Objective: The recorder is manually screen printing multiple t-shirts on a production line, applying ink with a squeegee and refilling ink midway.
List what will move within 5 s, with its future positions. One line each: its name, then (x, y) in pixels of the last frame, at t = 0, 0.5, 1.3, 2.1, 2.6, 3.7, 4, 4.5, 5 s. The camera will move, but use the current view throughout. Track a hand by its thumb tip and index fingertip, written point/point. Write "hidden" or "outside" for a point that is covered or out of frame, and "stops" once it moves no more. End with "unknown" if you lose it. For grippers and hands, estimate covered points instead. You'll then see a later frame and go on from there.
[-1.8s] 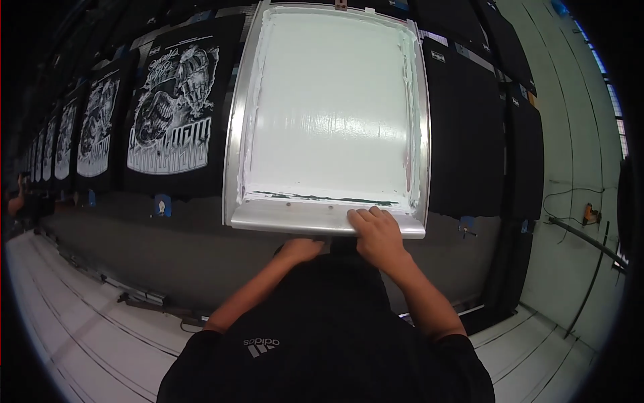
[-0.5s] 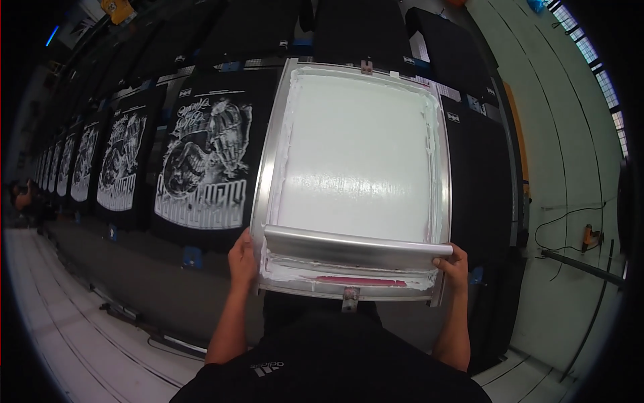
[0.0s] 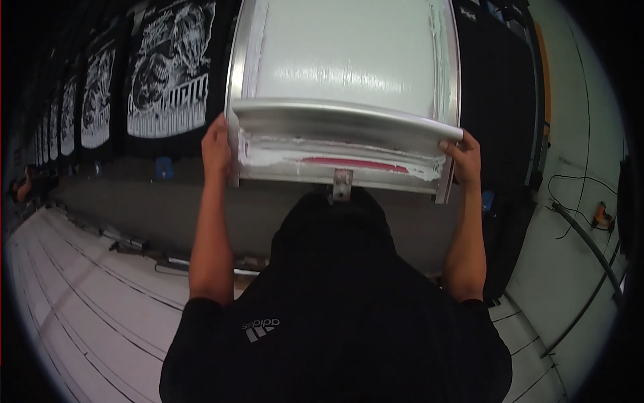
long aluminium squeegee: (346, 123) (339, 132) outside (334, 171) (348, 53) (339, 178) (349, 40) (350, 27) (338, 178)
left hand: (222, 120)/(228, 115) (225, 125)/(226, 117) outside (259, 177)/(264, 162) (269, 56)/(275, 44) (257, 184)/(264, 166) (272, 45)/(278, 32) (271, 36)/(266, 24) (258, 186)/(264, 169)
right hand: (442, 147)/(442, 132) (431, 159)/(433, 147) (428, 9)/outside (422, 193)/(416, 175) (431, 80)/(423, 65) (417, 197)/(412, 174) (432, 70)/(423, 52) (441, 61)/(433, 45) (416, 201)/(409, 180)

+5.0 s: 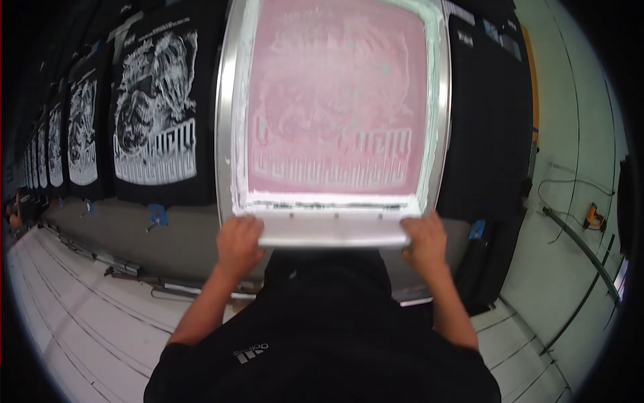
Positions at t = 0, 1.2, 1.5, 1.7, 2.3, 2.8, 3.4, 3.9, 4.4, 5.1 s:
long aluminium squeegee: (335, 228) outside outside outside (334, 228) (352, 13) (341, 64) (333, 223) (338, 101) (340, 179)
left hand: (255, 238)/(261, 223) (323, 251)/(317, 253) (331, 254)/(332, 259) (332, 249)/(332, 257) (331, 241)/(328, 248) (317, 217)/(301, 215) (264, 75)/(270, 58) (256, 227)/(256, 215) (256, 105)/(261, 92) (244, 181)/(246, 162)
right hand: (410, 242)/(404, 223) outside outside (388, 7)/outside (376, 239)/(367, 228) (386, 26)/(377, 15) (417, 83)/(409, 73) (413, 235)/(406, 219) (425, 125)/(416, 106) (434, 189)/(423, 171)

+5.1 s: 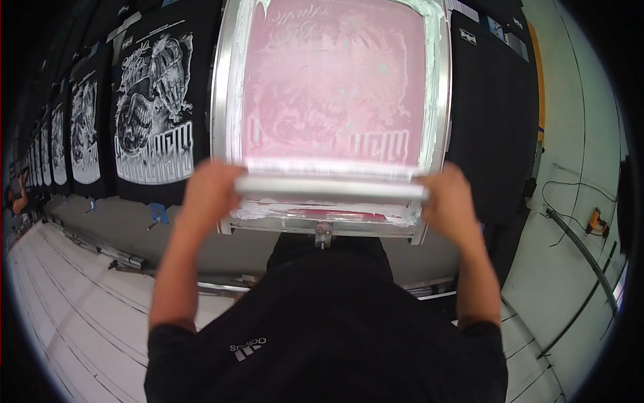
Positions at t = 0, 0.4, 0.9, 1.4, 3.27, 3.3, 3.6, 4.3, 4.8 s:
aluminium screen printing frame: (332, 93) (332, 93) (332, 93) (332, 93) (336, 98) (338, 101) (435, 121) (477, 127) (474, 131)
long aluminium squeegee: (332, 183) (327, 230) (340, 10) outside (336, 175) (337, 179) (433, 204) (480, 189) (477, 185)
left hand: (237, 185)/(239, 166) (248, 232)/(254, 219) (269, 15)/(265, 5) (283, 138)/(276, 130) (207, 173)/(210, 164) (208, 177)/(213, 166) (311, 189)/(307, 175) (404, 175)/(395, 164) (407, 178)/(399, 165)
right hand: (431, 193)/(420, 174) (406, 242)/(399, 221) (426, 37)/(415, 22) outside (423, 193)/(426, 177) (427, 195)/(430, 180) (497, 225)/(500, 213) (525, 204)/(526, 194) (522, 204)/(523, 195)

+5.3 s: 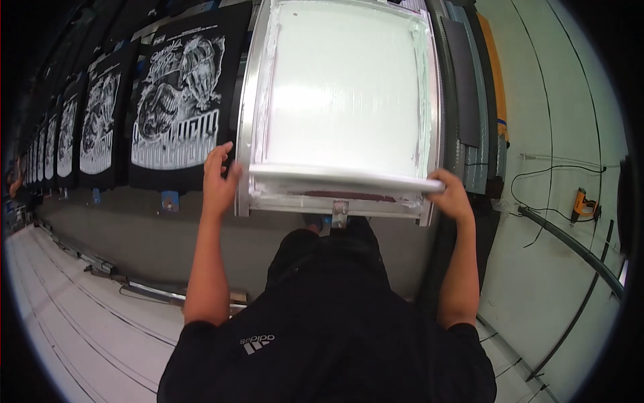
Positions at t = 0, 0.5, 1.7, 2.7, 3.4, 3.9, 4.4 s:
long aluminium squeegee: (345, 180) (351, 68) (344, 207) (342, 119) (343, 99) outside outside
left hand: (244, 165)/(237, 149) (273, 68)/(273, 58) (269, 215)/(272, 201) (259, 122)/(261, 105) (269, 106)/(273, 91) outside (339, 241)/(335, 249)
right hand: (428, 194)/(427, 182) (433, 95)/(428, 82) (417, 221)/(411, 204) (430, 136)/(421, 119) (419, 123)/(409, 105) (411, 12)/(404, 3) (395, 4)/outside

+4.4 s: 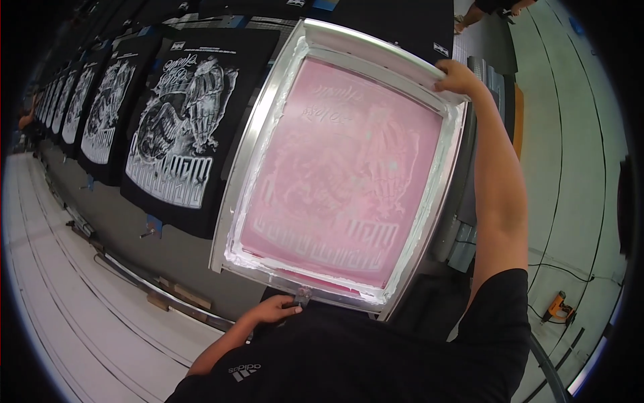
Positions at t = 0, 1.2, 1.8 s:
long aluminium squeegee: (382, 50) (372, 138) (374, 94)
left hand: (301, 310)/(296, 314) (298, 304)/(292, 298) (301, 83)/(312, 68)
right hand: (440, 85)/(434, 71) (412, 165)/(404, 148) (436, 132)/(435, 118)

